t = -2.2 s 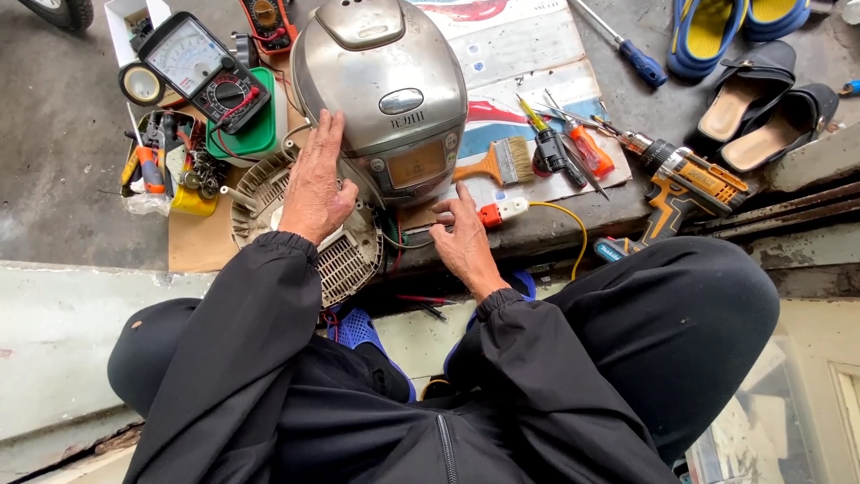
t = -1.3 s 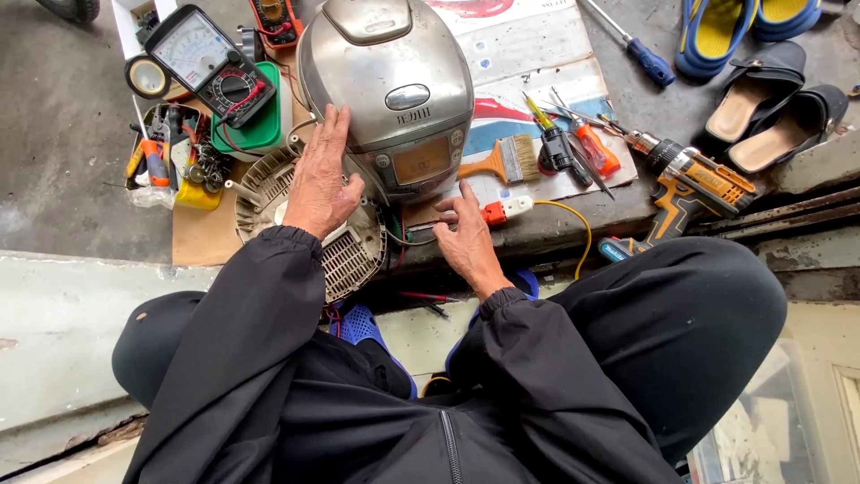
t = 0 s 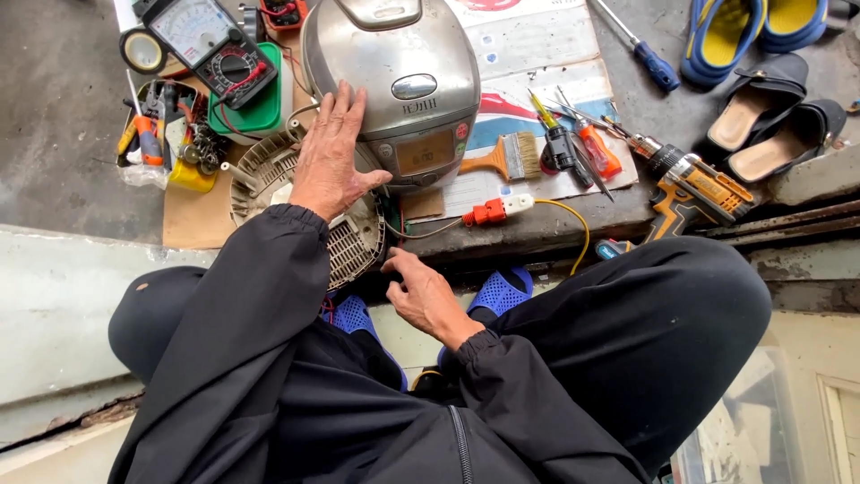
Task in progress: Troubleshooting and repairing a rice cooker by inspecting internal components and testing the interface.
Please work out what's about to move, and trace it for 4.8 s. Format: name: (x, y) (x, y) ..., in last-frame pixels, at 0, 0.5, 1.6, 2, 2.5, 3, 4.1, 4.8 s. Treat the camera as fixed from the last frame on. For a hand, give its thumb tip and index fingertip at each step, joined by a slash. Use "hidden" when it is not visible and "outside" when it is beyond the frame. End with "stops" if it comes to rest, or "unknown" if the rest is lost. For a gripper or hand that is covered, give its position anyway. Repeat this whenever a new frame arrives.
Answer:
left hand: (388, 180)/(362, 88) (386, 178)/(363, 89) (387, 162)/(363, 86) (388, 153)/(361, 85) (378, 145)/(361, 86) (381, 162)/(363, 89) (385, 161)/(363, 90) (389, 168)/(362, 93)
right hand: (393, 283)/(388, 264) (401, 289)/(398, 274) (411, 313)/(409, 303) stops

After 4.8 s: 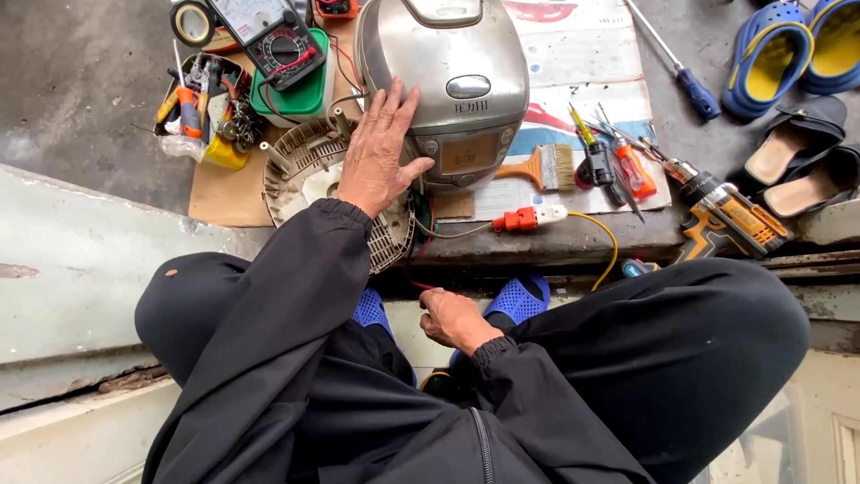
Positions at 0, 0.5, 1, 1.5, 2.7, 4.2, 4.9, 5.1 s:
left hand: (430, 166)/(417, 89) (432, 155)/(415, 91) (421, 141)/(416, 89) (449, 138)/(425, 72) (423, 161)/(411, 81) (434, 157)/(412, 83) stops
right hand: (428, 314)/(426, 305) (428, 320)/(424, 311) (430, 319)/(429, 310) (426, 314)/(426, 309) (432, 315)/(435, 308) (453, 251)/(454, 239) (470, 210)/(475, 189) (477, 205)/(477, 187)

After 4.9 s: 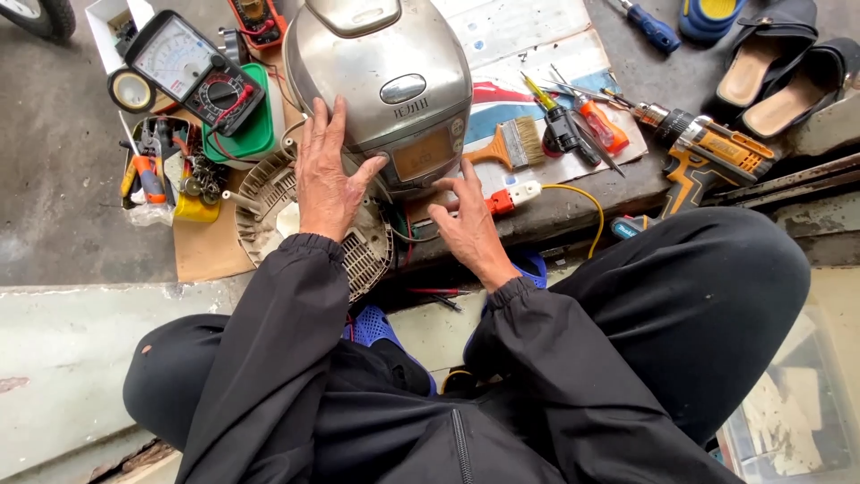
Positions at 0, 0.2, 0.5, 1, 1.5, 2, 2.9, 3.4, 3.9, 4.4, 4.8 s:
right hand: (434, 208)/(435, 185) (439, 201)/(436, 182) (443, 200)/(438, 183) (442, 199)/(435, 182) (442, 198)/(435, 180) (438, 200)/(434, 182) (443, 185)/(436, 162) (442, 186)/(436, 167) (453, 239)/(442, 228) (417, 251)/(407, 223) (409, 244)/(403, 210)

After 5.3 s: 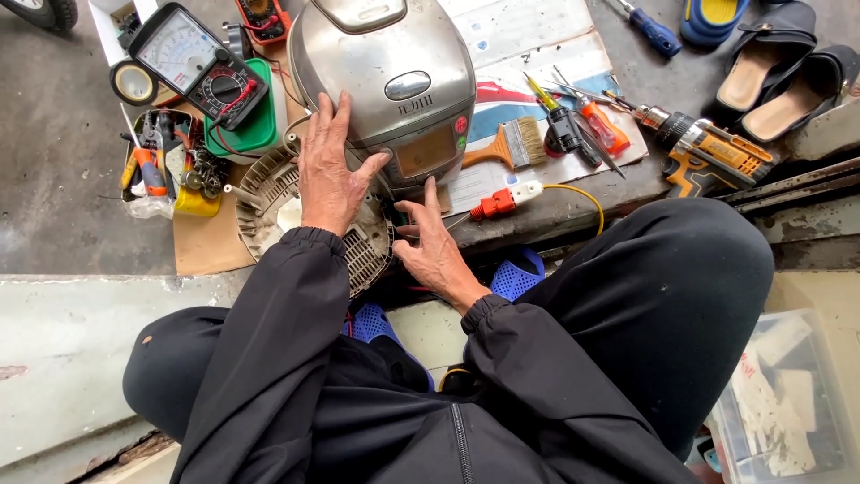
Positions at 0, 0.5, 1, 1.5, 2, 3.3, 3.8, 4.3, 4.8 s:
right hand: (400, 245)/(398, 200) (413, 253)/(411, 213) (412, 257)/(410, 217) (414, 262)/(412, 226) (415, 262)/(416, 227) (413, 268)/(413, 235) stops

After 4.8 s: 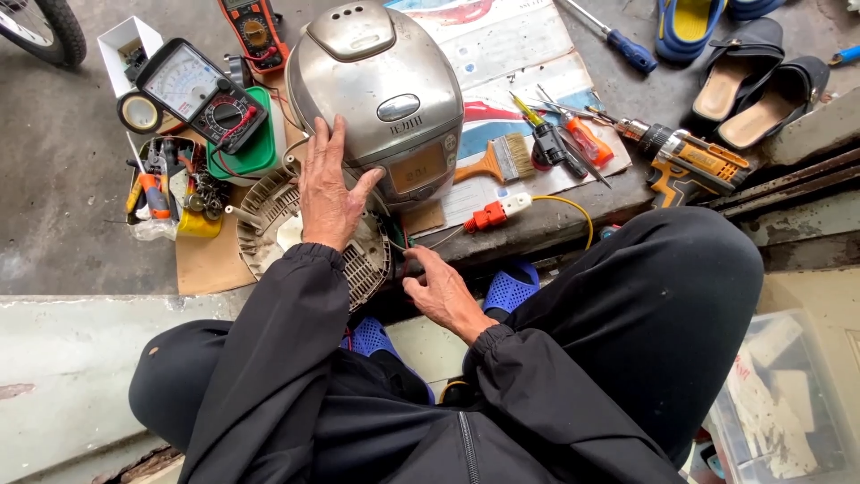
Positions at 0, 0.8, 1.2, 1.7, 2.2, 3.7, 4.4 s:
silver rice cooker: (376, 105) (378, 104) (378, 104) (378, 104) (378, 104) (391, 144) (391, 144)
left hand: (382, 175)/(338, 116) (381, 175)/(339, 115) (381, 176)/(339, 116) (381, 177)/(340, 116) (370, 169)/(338, 118) (370, 213)/(395, 208) (230, 13)/(324, 78)
right hand: (408, 282)/(407, 252) (409, 282)/(408, 252) (409, 282)/(407, 252) (421, 272)/(415, 258) (400, 285)/(401, 292) (400, 185)/(396, 158) (489, 172)/(494, 157)

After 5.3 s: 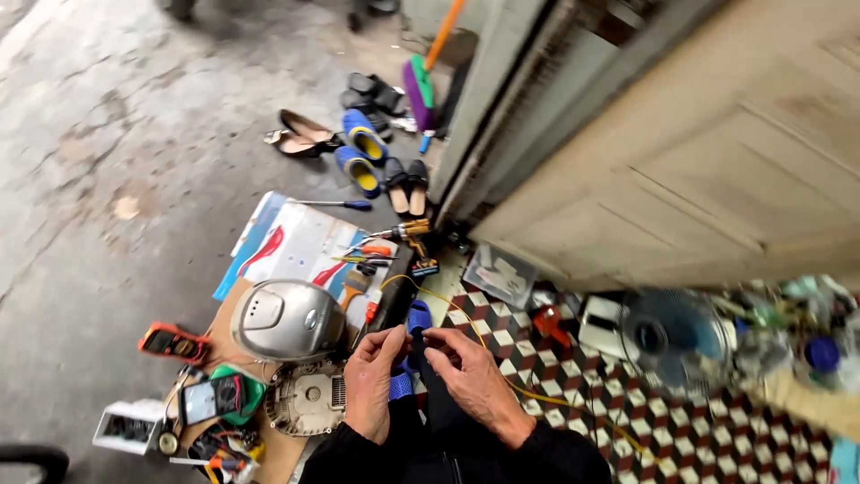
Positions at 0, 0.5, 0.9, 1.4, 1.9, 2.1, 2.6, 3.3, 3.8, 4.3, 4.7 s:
left hand: (394, 330)/(401, 333) (511, 381)/(513, 378) (599, 413)/(595, 424) outside outside outside outside outside outside outside outside
right hand: (430, 353)/(427, 335) (529, 426)/(528, 406) (612, 462)/(608, 443) outside outside outside outside outside outside outside outside

